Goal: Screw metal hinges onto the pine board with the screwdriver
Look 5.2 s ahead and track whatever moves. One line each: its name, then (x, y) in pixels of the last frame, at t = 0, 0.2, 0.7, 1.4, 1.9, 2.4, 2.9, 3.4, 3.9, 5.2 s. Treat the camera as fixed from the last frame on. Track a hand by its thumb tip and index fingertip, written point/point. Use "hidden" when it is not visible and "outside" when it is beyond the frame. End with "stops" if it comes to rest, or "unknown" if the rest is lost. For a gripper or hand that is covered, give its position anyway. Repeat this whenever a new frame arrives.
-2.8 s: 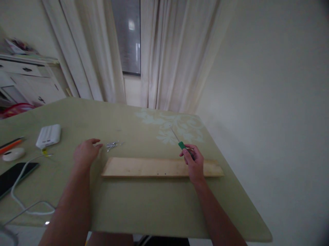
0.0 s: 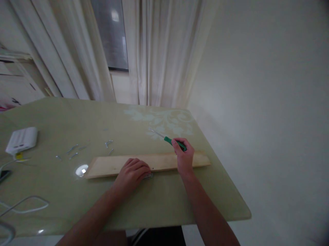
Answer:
small metal hinge: (148, 176) (149, 176) (149, 174) (152, 196) (157, 217) (156, 224) hidden hidden hidden (152, 170)
left hand: (150, 172)/(150, 173) (149, 178)/(147, 178) (147, 179)/(146, 180) (155, 209)/(151, 197) (155, 216)/(155, 218) (154, 231)/(157, 227) (150, 233)/(158, 223) (149, 236)/(158, 226) (153, 233)/(159, 223) (152, 171)/(152, 171)

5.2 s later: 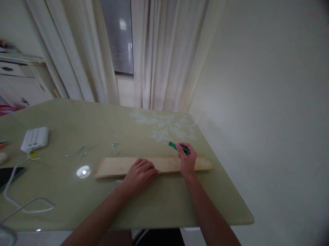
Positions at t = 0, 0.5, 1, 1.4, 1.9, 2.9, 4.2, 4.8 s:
green-handled screwdriver: (172, 144) (180, 146) (160, 152) (159, 151) (158, 153) (157, 154) stops
left hand: (157, 173)/(157, 173) (153, 173)/(151, 172) (151, 174)/(151, 173) (152, 174)/(151, 173) (151, 174)/(151, 172) (152, 173)/(152, 173) (128, 149)/(128, 150) (123, 149)/(126, 149)
right hand: (178, 144)/(178, 146) (185, 137)/(191, 134) (154, 143)/(158, 139) (154, 143)/(158, 140) (153, 144)/(156, 142) (150, 147)/(156, 149) (149, 150)/(156, 153) (148, 151)/(155, 154)

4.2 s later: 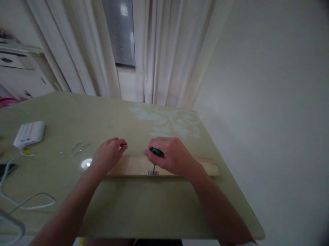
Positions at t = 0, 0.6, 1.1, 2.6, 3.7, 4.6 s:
left hand: (125, 147)/(125, 148) (121, 147)/(124, 147) (116, 148)/(117, 151) (147, 170)/(148, 172) (149, 172)/(149, 173) (150, 172)/(149, 172)
right hand: (144, 153)/(153, 156) (144, 155)/(153, 157) (143, 155)/(152, 158) (143, 157)/(150, 159) (158, 144)/(153, 139) (156, 146)/(150, 141)

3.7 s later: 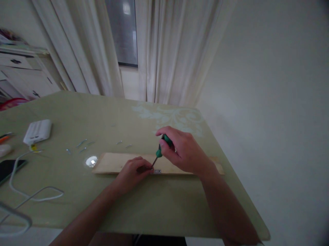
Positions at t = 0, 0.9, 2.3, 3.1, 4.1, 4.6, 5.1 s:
green-handled screwdriver: (159, 152) (157, 153) (150, 157) (148, 159) (149, 157) (145, 159) (152, 156)
right hand: (161, 142)/(156, 137) (159, 143)/(153, 139) (153, 156)/(136, 141) (137, 157)/(154, 144) (145, 162)/(148, 142) (143, 166)/(142, 149) (153, 159)/(148, 146)

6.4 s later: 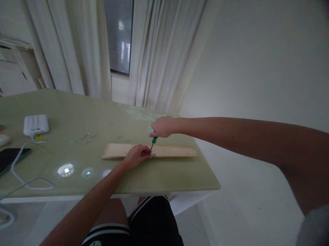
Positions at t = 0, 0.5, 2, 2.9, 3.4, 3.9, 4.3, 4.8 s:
right hand: (149, 137)/(154, 131) (150, 139)/(154, 132) (159, 140)/(155, 133) (156, 142)/(154, 135) stops

